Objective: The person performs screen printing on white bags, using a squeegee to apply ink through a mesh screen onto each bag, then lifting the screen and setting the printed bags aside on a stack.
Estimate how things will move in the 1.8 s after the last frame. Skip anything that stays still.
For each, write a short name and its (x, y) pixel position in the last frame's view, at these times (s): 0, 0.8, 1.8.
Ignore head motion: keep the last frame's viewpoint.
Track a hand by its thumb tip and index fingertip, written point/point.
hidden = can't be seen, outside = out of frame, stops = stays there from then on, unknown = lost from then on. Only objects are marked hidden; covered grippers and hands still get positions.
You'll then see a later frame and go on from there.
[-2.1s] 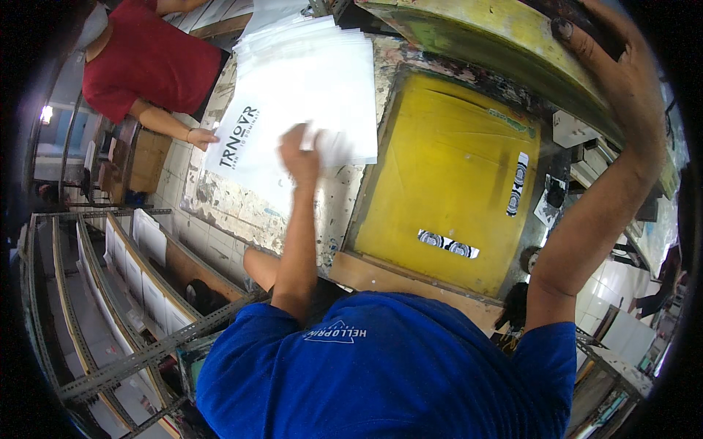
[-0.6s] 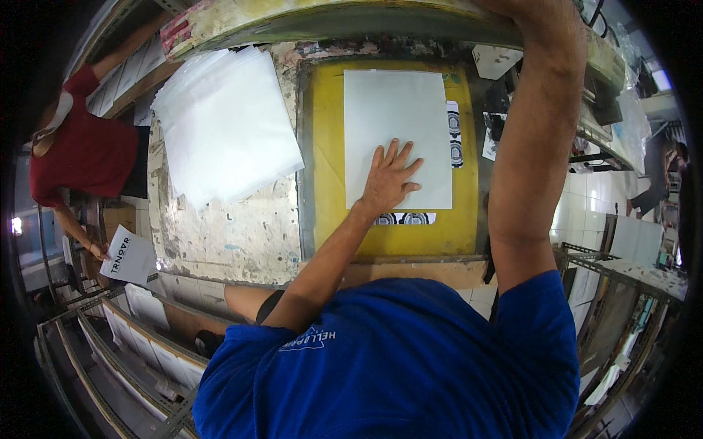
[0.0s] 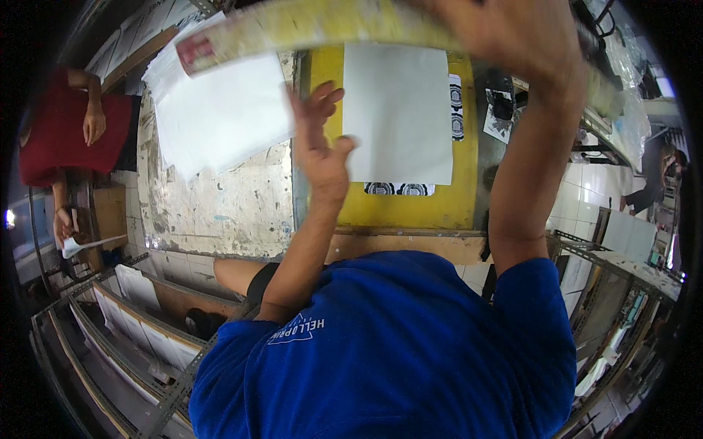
wooden screen printing frame: (384, 27) (394, 101) (391, 106)
ink-stained red squeegee: hidden (405, 131) (404, 16)
left hand: (367, 136)/(303, 82) (335, 207)/(308, 184) (335, 212)/(310, 188)
right hand: outside (400, 140)/(385, 105) (404, 20)/outside

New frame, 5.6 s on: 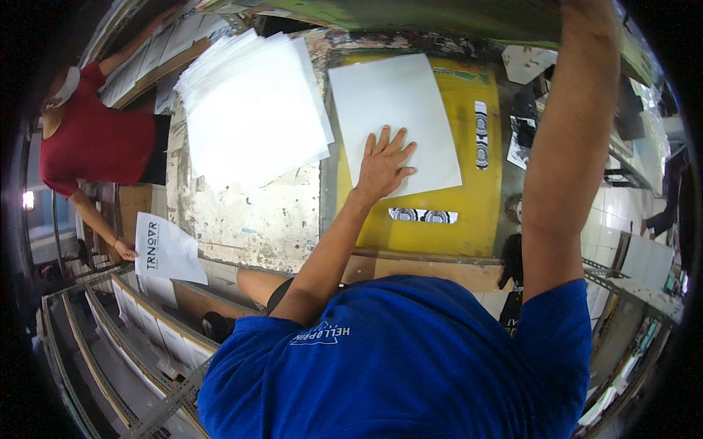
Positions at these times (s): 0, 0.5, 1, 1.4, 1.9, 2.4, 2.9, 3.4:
wooden screen printing frame: hidden (430, 23) (432, 44) (407, 119) (416, 129) (409, 129) (411, 128) (417, 120)
ink-stained red squeegee: hidden hidden hidden (419, 120) (429, 187) (425, 59) (426, 66) (450, 191)
white bag: (395, 124) (424, 139) (422, 146) (147, 246) stops
left hand: (412, 172)/(411, 146) (431, 189)/(436, 162) (433, 187)/(437, 156) (350, 189)/(300, 141) (361, 228)/(334, 200) (361, 233)/(335, 207) (362, 234)/(334, 208) (336, 206)/(309, 191)

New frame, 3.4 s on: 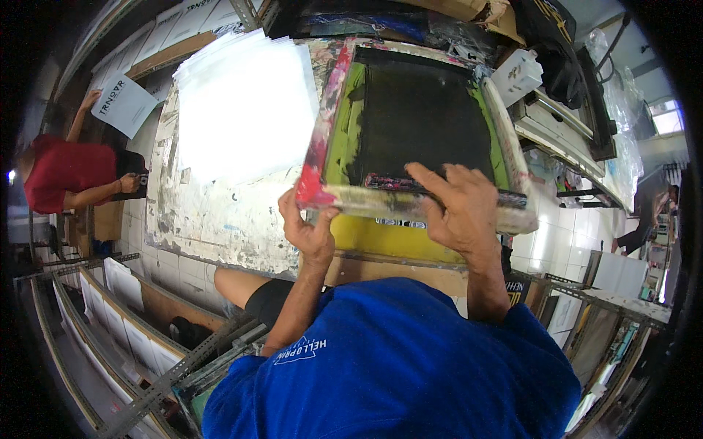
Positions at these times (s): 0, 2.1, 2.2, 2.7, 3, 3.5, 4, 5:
wooden screen printing frame: (417, 126) (431, 10) (433, 10) (450, 31) (443, 33) (447, 42) (414, 115) (400, 142)
ink-stained red squeegee: (445, 190) hidden hidden hidden hidden hidden (433, 125) (420, 91)
white bag: hidden (250, 113) (251, 112) (374, 136) (401, 148) (408, 153) (225, 208) (225, 208)
left hand: (330, 203)/(306, 186) (317, 137)/(312, 135) (318, 136)/(313, 135) (395, 173)/(392, 146) (419, 188)/(420, 160) (423, 196)/(426, 167) (343, 189)/(286, 137) (344, 237)/(322, 211)
right hand: (425, 199)/(412, 163) outside outside outside outside outside (448, 141)/(440, 100) (414, 97)/(401, 66)

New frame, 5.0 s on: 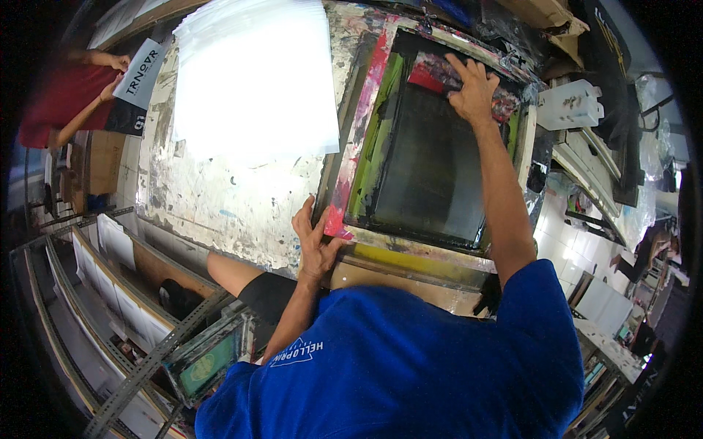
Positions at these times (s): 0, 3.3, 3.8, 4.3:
white bag: hidden (258, 86) (267, 83) (393, 140)
left hand: (350, 237)/(331, 206) (325, 132)/(318, 126) (301, 113)/(302, 114) (395, 177)/(398, 150)

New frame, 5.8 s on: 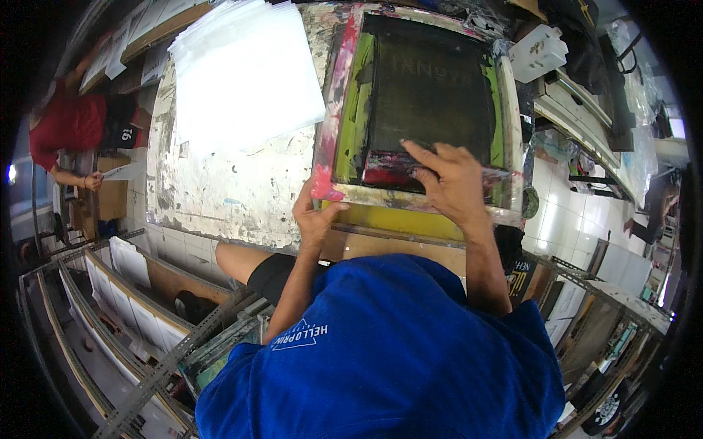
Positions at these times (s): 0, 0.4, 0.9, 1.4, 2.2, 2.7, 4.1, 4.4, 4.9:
wooden screen printing frame: (423, 110) (416, 107) (413, 109) (416, 111) (452, 45) outside outside outside outside
ink-stained red squeegee: (439, 172) (427, 142) (432, 40) (431, 57) (497, 23) hidden hidden hidden hidden
white bag: hidden hidden hidden hidden (443, 125) (430, 115) (210, 143) stops
white bag: hidden hidden hidden hidden hidden hidden (250, 62) (250, 59) (329, 107)
left hand: (348, 203)/(323, 173) (349, 205)/(327, 178) (349, 209)/(327, 182) (347, 209)/(326, 182) (316, 62)/(289, 53) (379, 57)/(374, 53) (322, 116)/(313, 110) (319, 106)/(313, 106) (364, 139)/(357, 119)
right hand: (418, 174)/(407, 141) (420, 151)/(408, 116) (424, 45)/(412, 18) (425, 60)/(410, 41) (467, 44)/outside outside outside outside outside

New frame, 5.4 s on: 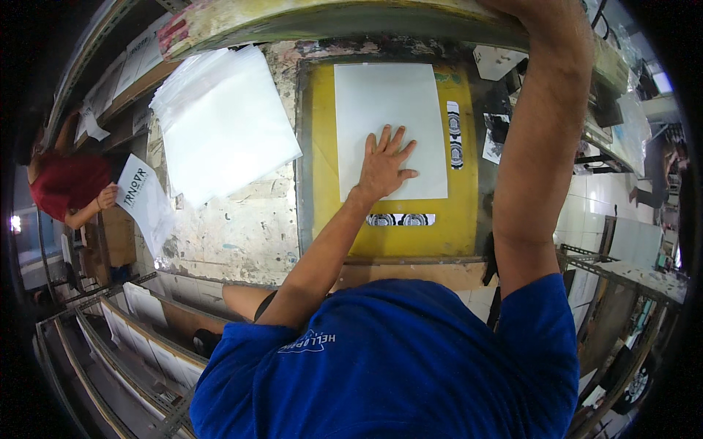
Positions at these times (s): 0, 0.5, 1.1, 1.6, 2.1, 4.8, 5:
wooden screen printing frame: (390, 20) (385, 32) (375, 68) (391, 134) (385, 135) (379, 7) (363, 2)
ink-stained red squeegee: hidden hidden hidden (410, 205) (404, 115) hidden hidden
white bag: (390, 130) (398, 143) (393, 154) hidden hidden (346, 135) (282, 149)
left hand: (416, 174)/(413, 143) (422, 191)/(422, 158) (381, 180)/(344, 129) (342, 236)/(311, 209) (341, 240)/(314, 216) (257, 129)/(257, 127) (207, 176)/(206, 175)
right hand: outside outside (409, 54)/(391, 1) (395, 209)/(382, 182) (398, 124)/(381, 92) outside outside

